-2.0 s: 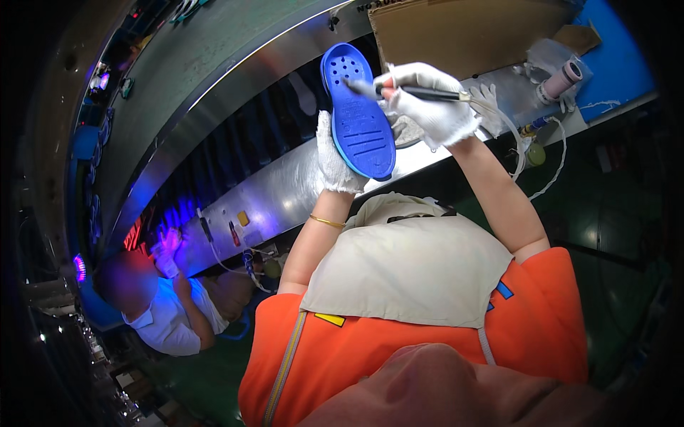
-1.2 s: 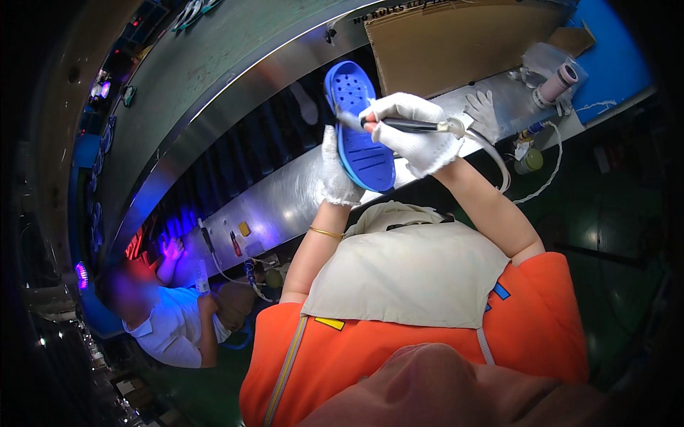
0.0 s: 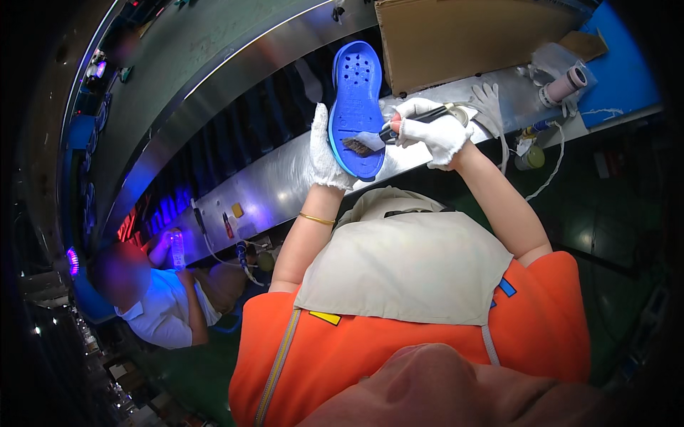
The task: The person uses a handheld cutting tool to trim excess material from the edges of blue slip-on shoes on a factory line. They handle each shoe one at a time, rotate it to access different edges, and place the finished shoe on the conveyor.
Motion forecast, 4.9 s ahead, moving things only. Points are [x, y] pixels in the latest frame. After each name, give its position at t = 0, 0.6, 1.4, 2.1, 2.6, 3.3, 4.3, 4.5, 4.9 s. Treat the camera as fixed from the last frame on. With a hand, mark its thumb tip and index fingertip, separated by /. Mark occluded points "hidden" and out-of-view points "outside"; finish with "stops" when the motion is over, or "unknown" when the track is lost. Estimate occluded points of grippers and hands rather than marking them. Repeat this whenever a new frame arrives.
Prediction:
blue shoe sole: [357, 111] [324, 97] outside stops
black-handled glue brush with hose: [398, 127] [454, 89] [433, 127] [421, 114] stops
white work glove: hidden hidden hidden hidden hidden [408, 152] [289, 158] [279, 190] [309, 201]
left hand: [318, 107]/[364, 98] [275, 88]/[338, 70] [334, 182]/[326, 180] [340, 203]/[322, 187] [338, 206]/[320, 172] [361, 121]/[383, 120] [248, 158]/[261, 155] [241, 162]/[254, 172] [309, 182]/[311, 186]
right hand: [395, 128]/[391, 123] [459, 87]/[458, 81] [436, 129]/[436, 126] [440, 158]/[442, 157] [445, 166]/[450, 161] [392, 122]/[368, 133] [386, 187]/[367, 169] [460, 128]/[402, 112] [498, 316]/[286, 133]

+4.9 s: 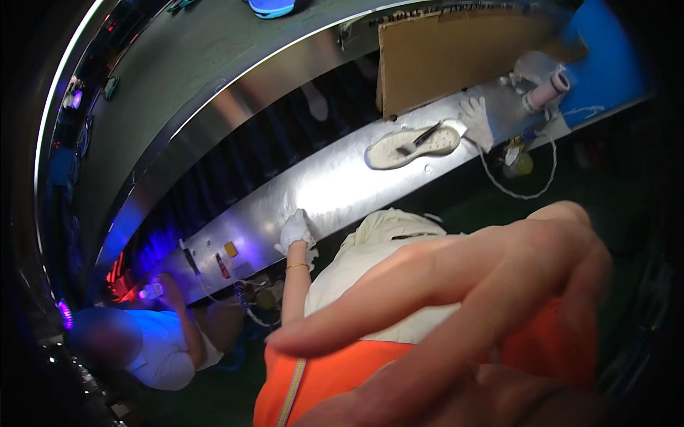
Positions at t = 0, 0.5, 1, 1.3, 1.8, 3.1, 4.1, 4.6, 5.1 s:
white work glove: [303, 233] [302, 236] [302, 238] [303, 237] [303, 238] hidden [302, 234] [303, 233] [334, 237]
right hand: [563, 369]/[402, 258] [497, 423]/[387, 393] [509, 425]/[402, 422] [510, 421]/[415, 423] [509, 426]/outside outside [500, 418]/[417, 413] [554, 384]/[459, 398] [411, 202]/[419, 206]

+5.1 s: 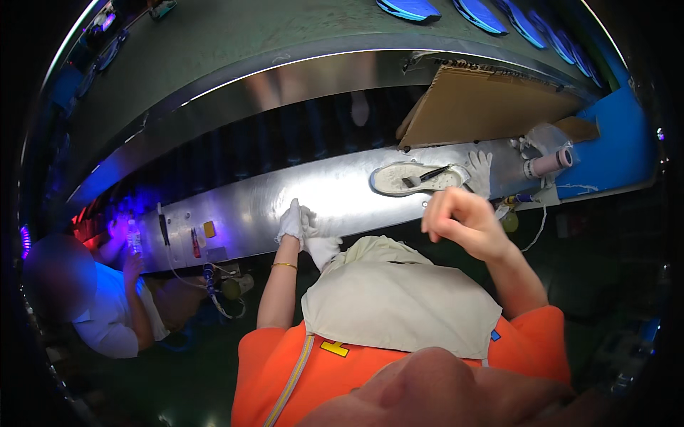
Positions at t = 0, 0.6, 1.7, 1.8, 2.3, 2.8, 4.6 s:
white work glove: [320, 246] [346, 226] [378, 216] [376, 216] [373, 220] [371, 223] [376, 225]
left hand: [295, 199]/[309, 210] [296, 177]/[312, 181] [304, 204]/[313, 203] [309, 205]/[321, 206] [377, 236]/[367, 233] [356, 219]/[358, 224] [399, 262]/[399, 258]
right hand: [435, 228]/[440, 233] [361, 251]/[361, 225] [396, 200]/[391, 204] [398, 197]/[392, 204] [382, 208]/[378, 209] [385, 218]/[385, 207] [369, 207]/[349, 232]

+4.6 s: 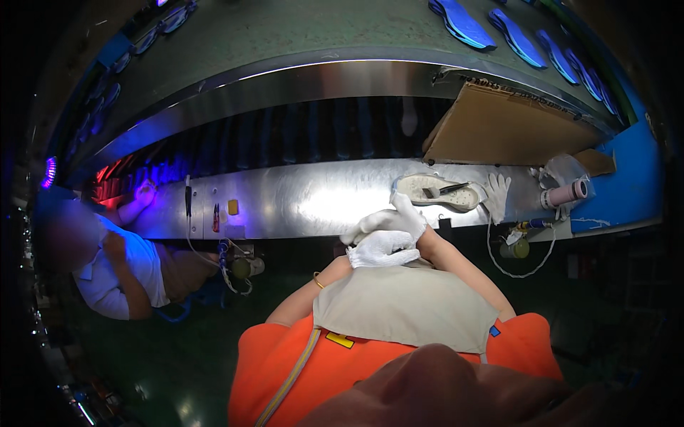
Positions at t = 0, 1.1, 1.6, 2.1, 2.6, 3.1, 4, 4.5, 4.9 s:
white work glove: [391, 221] [408, 220] [412, 220] [414, 191] [406, 195] hidden hidden hidden hidden
left hand: [407, 260]/[408, 257] [408, 224]/[395, 216] [411, 222]/[412, 220] [413, 199]/[408, 199] [415, 222]/[413, 225] [420, 230]/[404, 238] [408, 221]/[398, 226] [330, 211]/[325, 194] [337, 225]/[335, 223]
right hand: [387, 202]/[366, 221] [390, 235]/[387, 231] [386, 241]/[379, 231] [395, 175]/[382, 179] [406, 175]/[390, 177] [384, 197]/[377, 203] [407, 244]/[406, 245] [445, 296]/[445, 297] [451, 307]/[452, 308]

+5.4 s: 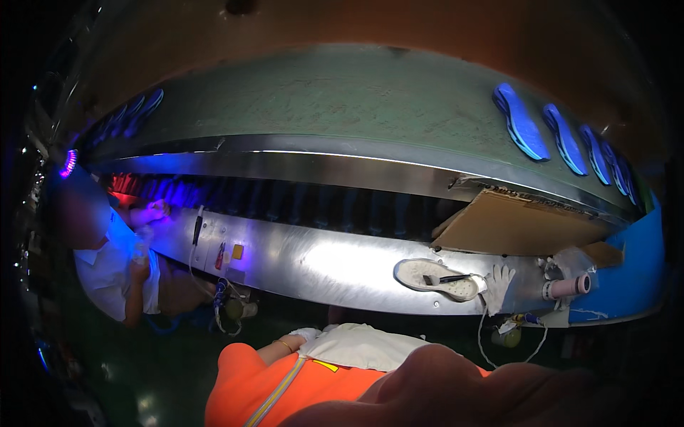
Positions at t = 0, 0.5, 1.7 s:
left hand: [326, 340]/[325, 337] [310, 347]/[310, 344] [340, 281]/[343, 270]
right hand: [417, 384]/[419, 384] [402, 392]/[404, 392] [406, 351]/[408, 352]

